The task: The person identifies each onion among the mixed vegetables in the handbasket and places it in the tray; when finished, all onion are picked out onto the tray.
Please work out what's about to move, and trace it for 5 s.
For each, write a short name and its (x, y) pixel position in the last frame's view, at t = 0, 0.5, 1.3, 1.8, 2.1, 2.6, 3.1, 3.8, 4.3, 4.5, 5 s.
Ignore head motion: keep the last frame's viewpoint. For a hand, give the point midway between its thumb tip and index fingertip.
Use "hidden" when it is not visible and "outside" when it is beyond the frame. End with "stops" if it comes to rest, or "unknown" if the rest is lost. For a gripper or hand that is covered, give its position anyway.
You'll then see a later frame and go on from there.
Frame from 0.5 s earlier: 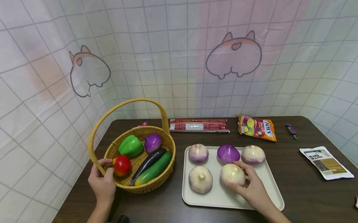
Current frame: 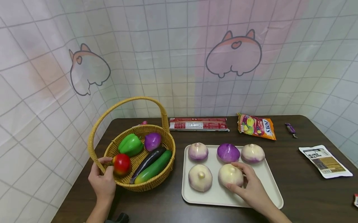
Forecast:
purple onion: (153, 142) (153, 142) (153, 142) (153, 142) (152, 140) (150, 140) (147, 144) (145, 141) (148, 146) (154, 148) (195, 148)
right hand: (226, 171) (232, 162) (161, 153) (149, 144) (149, 137) (148, 136) (146, 141) (144, 138) (146, 143) (151, 146) (190, 145)

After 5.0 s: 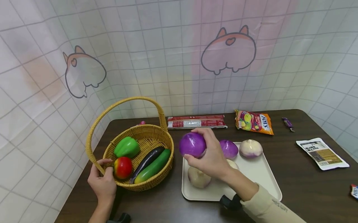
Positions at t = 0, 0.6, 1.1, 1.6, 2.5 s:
purple onion: (192, 146) (244, 155) (259, 166) (264, 170) (261, 175)
right hand: (188, 143) (240, 149) (252, 159) (258, 165) (257, 171)

